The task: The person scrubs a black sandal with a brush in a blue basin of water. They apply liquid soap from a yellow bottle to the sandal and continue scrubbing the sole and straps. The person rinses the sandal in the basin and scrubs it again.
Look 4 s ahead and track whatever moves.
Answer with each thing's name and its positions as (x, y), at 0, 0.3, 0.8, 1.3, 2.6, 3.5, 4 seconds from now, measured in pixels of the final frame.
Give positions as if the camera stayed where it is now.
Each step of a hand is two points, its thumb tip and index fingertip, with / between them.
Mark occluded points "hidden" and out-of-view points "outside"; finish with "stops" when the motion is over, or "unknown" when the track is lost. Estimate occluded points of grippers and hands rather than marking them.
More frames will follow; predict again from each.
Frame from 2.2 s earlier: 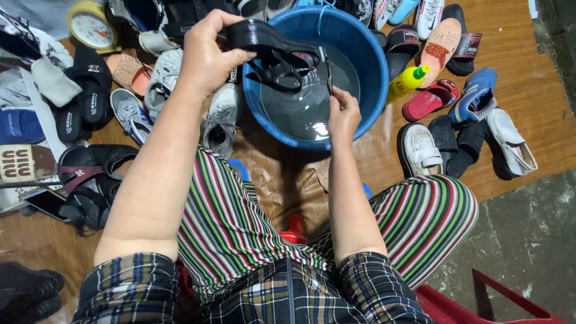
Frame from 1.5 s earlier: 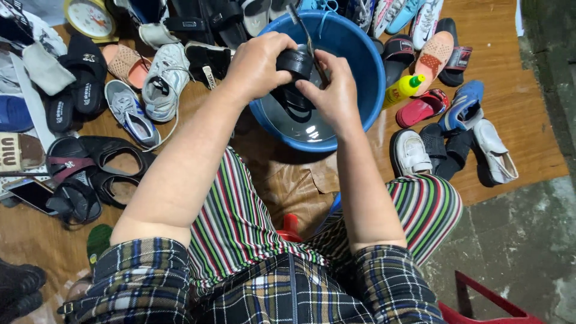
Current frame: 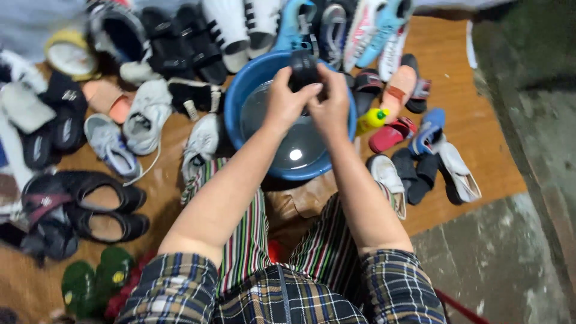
black strappy sandal: (305, 72) (296, 70) (285, 71) (283, 71) (294, 99) (272, 70) (272, 69)
small scrubbing toothbrush: (312, 40) (303, 37) (298, 71) (301, 85) (308, 77) (309, 77) (320, 73)
left hand: (321, 87)/(299, 73) (312, 78)/(289, 65) (292, 82)/(278, 65) (288, 85)/(276, 64) (293, 120)/(293, 87) (261, 89)/(247, 69) (259, 90)/(242, 64)
right hand: (309, 87)/(318, 65) (316, 91)/(313, 65) (321, 98)/(313, 85) (323, 114)/(315, 99) (303, 114)/(308, 94) (322, 110)/(317, 88) (330, 103)/(328, 83)

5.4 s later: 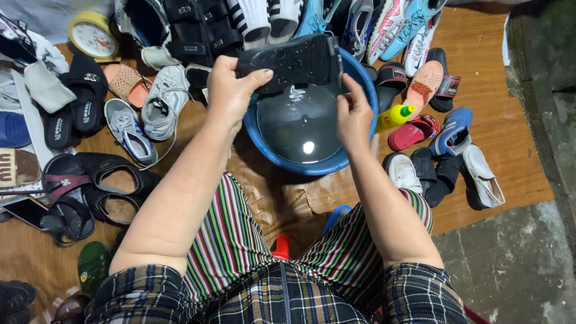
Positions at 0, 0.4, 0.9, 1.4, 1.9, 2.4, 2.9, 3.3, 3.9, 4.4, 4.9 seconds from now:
black strappy sandal: (290, 64) (290, 65) (295, 64) (293, 65) (291, 59) (291, 59) (289, 52) (297, 65) (299, 65) (298, 66) (294, 60)
small scrubbing toothbrush: (339, 66) (337, 66) (346, 62) (343, 68) (343, 70) (335, 70) (338, 71) (319, 71) (296, 86) (294, 86) (293, 94)
left hand: (266, 76)/(248, 67) (269, 73)/(255, 71) (267, 73)/(252, 65) (265, 72)/(251, 66) (259, 67)/(250, 68) (263, 64)/(246, 70) (254, 64)/(255, 62) (268, 74)/(269, 66) (272, 79)/(273, 68) (278, 73)/(275, 63) (270, 64)/(268, 59)
right hand: (342, 99)/(344, 76) (340, 99)/(343, 77) (349, 95)/(351, 75) (347, 99)/(349, 79) (346, 103)/(347, 81) (338, 106)/(337, 80) (341, 108)/(343, 82) (326, 110)/(323, 82) (309, 125)/(303, 99) (308, 128)/(304, 99) (304, 131)/(299, 106)

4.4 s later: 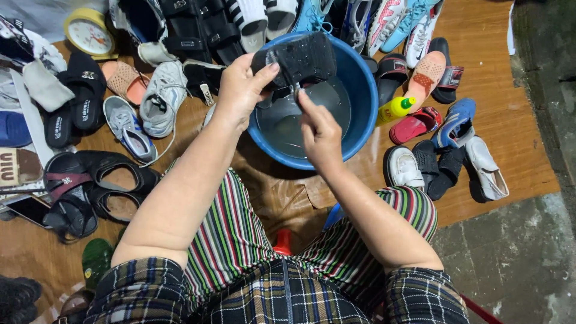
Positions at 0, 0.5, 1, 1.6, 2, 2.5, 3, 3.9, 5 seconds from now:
black strappy sandal: (294, 61) (290, 55) (291, 52) (302, 59) (299, 61) (295, 63) (296, 57) (293, 53) (282, 56)
small scrubbing toothbrush: (291, 81) (290, 89) (301, 85) (332, 61) (312, 72) (331, 65) (304, 78) (335, 72) (312, 125)
left hand: (274, 69)/(271, 58) (266, 60)/(264, 54) (265, 62)/(263, 53) (269, 71)/(269, 56) (264, 66)/(266, 56) (263, 71)/(265, 53) (261, 63)/(262, 51) (253, 59)/(256, 52) (257, 62)/(254, 50)
right hand: (306, 123)/(301, 94) (302, 127)/(296, 102) (313, 124)/(307, 95) (338, 101)/(340, 71) (321, 114)/(318, 83) (334, 104)/(337, 77) (313, 120)/(311, 89) (338, 108)/(340, 83) (332, 136)/(316, 126)

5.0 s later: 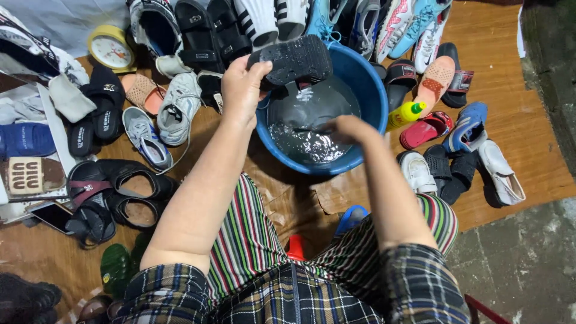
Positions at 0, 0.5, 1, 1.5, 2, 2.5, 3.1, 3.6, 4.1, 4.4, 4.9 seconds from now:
black strappy sandal: (290, 61) (307, 68) (304, 68) (298, 60) (289, 58) (285, 63) (299, 77) (305, 85) (311, 92) (313, 95) (304, 81)
small scrubbing toothbrush: (320, 129) (322, 78) (318, 82) (312, 89) (325, 81) (322, 67) (344, 77) hidden hidden hidden (330, 90)
left hand: (265, 67)/(263, 57) (280, 73)/(280, 65) (277, 72)/(276, 64) (273, 67)/(271, 58) (269, 62)/(270, 57) (273, 61)/(272, 57) (283, 82)/(283, 65) (294, 97)/(286, 88) (296, 98)/(288, 94) (298, 94)/(293, 77) (294, 91)/(297, 67)
right hand: (339, 139)/(323, 129) (334, 111)/(332, 88) (331, 119)/(328, 93) (325, 122)/(322, 99) (335, 118)/(332, 95) (335, 109)/(331, 88) (346, 106)/(348, 87) (373, 103)/(371, 105) (373, 104)/(373, 97) (358, 108)/(355, 90) (342, 117)/(340, 100)

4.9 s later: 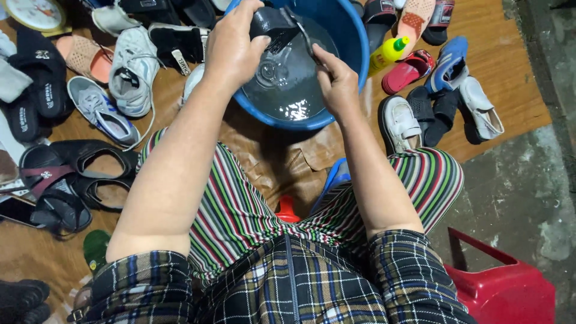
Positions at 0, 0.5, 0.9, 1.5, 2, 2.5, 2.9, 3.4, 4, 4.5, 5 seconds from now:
black strappy sandal: (273, 27) (279, 29) (280, 45) (273, 44) (270, 27) (271, 17) (282, 5) outside outside outside (319, 26)
small scrubbing toothbrush: (305, 37) (309, 21) (285, 16) (304, 6) (382, 32) (422, 46) (444, 19) hidden hidden hidden hidden
yellow liquid soap bottle: (387, 54) (387, 54) (387, 54) (387, 54) (387, 54) (390, 46) (413, 24) outside outside outside outside
left hand: (262, 41)/(261, 7) (263, 50)/(267, 11) (270, 60)/(279, 26) (258, 61)/(270, 36) (251, 45)/(251, 15) (251, 43)/(259, 14) (261, 49)/(277, 21) (313, 48)/(316, 40) (317, 51)/(318, 45) (287, 49)/(302, 31) (304, 52)/(286, 21)
right hand: (322, 70)/(318, 49) (312, 62)/(321, 28) (291, 71)/(291, 30) (304, 53)/(316, 4) (400, 64)/(425, 41) (368, 73)/(392, 56) (390, 51)/(418, 32) outside outside outside outside

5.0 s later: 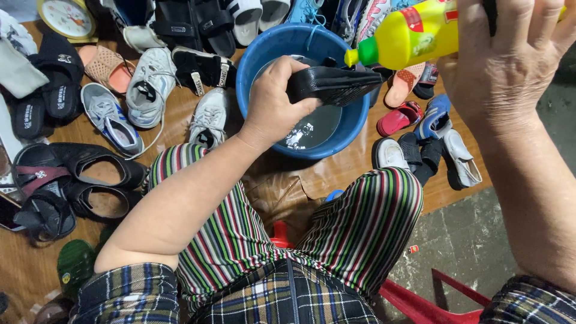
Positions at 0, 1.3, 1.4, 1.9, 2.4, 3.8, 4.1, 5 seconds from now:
black strappy sandal: (335, 84) (323, 85) (324, 82) (307, 73) (295, 73) (293, 53) (301, 58) (288, 52)
small scrubbing toothbrush: hidden hidden hidden (468, 90) hidden (319, 70) (316, 72) (287, 78)
yellow liquid soap bottle: (428, 31) (415, 33) (427, 40) (428, 108) (387, 146) (400, 144) stops
left hand: (316, 103)/(305, 74) (291, 61)/(288, 71) (288, 60)/(282, 71) (283, 63)/(267, 61) (279, 58)/(262, 57) (270, 39)/(271, 36) (275, 45)/(277, 41) (265, 30)/(267, 34)
right hand: (452, 29)/outside (444, 11)/outside (460, 24)/(458, 6) (415, 123)/(440, 105) (376, 147)/(402, 145) (319, 113)/(324, 84) (315, 114)/(322, 87) (286, 123)/(290, 94)

